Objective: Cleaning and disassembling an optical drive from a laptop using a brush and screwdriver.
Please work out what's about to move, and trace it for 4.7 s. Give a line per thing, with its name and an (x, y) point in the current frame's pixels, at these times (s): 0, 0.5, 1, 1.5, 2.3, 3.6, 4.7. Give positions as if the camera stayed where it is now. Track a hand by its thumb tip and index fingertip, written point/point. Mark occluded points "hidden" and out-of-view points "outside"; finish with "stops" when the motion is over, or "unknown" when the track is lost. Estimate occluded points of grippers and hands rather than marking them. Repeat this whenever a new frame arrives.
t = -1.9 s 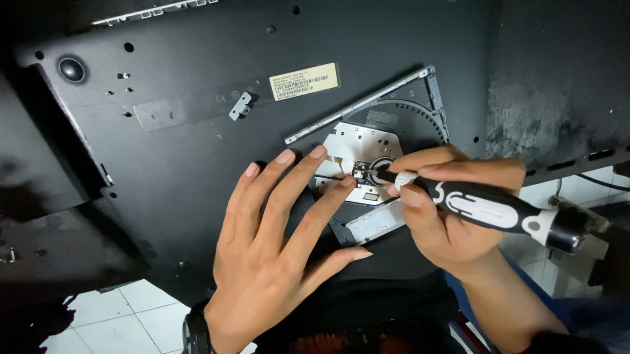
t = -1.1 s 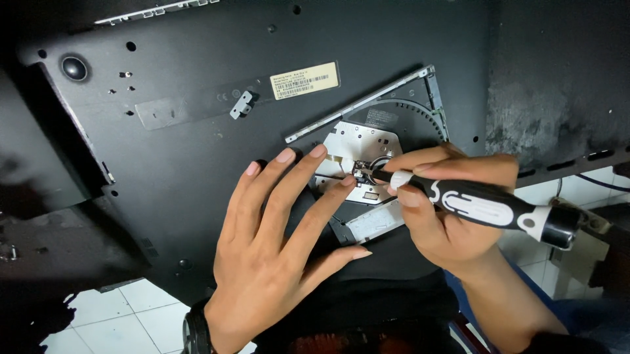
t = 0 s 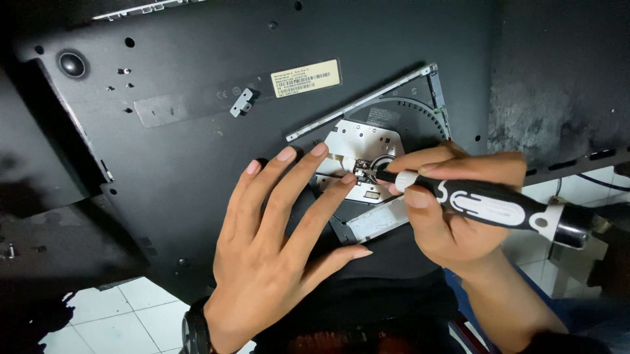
black and white screwdriver: (482, 204) (490, 200) (489, 199) (490, 199) (491, 201) (502, 184) (401, 177)
left hand: (367, 241)/(344, 178) (369, 241)/(347, 178) (368, 241)/(345, 178) (369, 241)/(345, 176) (368, 243)/(342, 172) (354, 175)/(363, 159) (344, 191)/(356, 182)
right hand: (410, 191)/(446, 162) (415, 183)/(457, 160) (413, 186)/(456, 159) (414, 181)/(457, 157) (420, 185)/(461, 156) (433, 176)/(446, 156) (391, 195)/(380, 166)

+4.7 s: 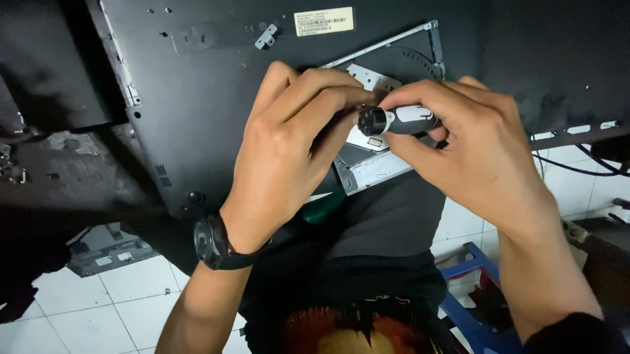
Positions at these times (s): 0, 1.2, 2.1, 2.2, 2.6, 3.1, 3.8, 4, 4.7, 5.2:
black and white screwdriver: (408, 119) (394, 115) (396, 109) (397, 105) (398, 104) (428, 103) (496, 74) (485, 83) (485, 78) (480, 72)
left hand: (356, 116)/(368, 100) (346, 124)/(357, 109) (355, 123)/(350, 120) (356, 124)/(358, 111) (357, 124)/(363, 111) (352, 118)/(367, 106) (347, 114)/(357, 84) (347, 113)/(359, 80) stops
right hand: (398, 140)/(389, 107) (396, 135)/(392, 102) (391, 128)/(396, 102) (389, 125)/(396, 107) (387, 125)/(396, 112) (403, 115)/(411, 75) (438, 85)/(461, 67) (423, 92)/(446, 69) (425, 88)/(446, 67) (421, 82)/(441, 61)

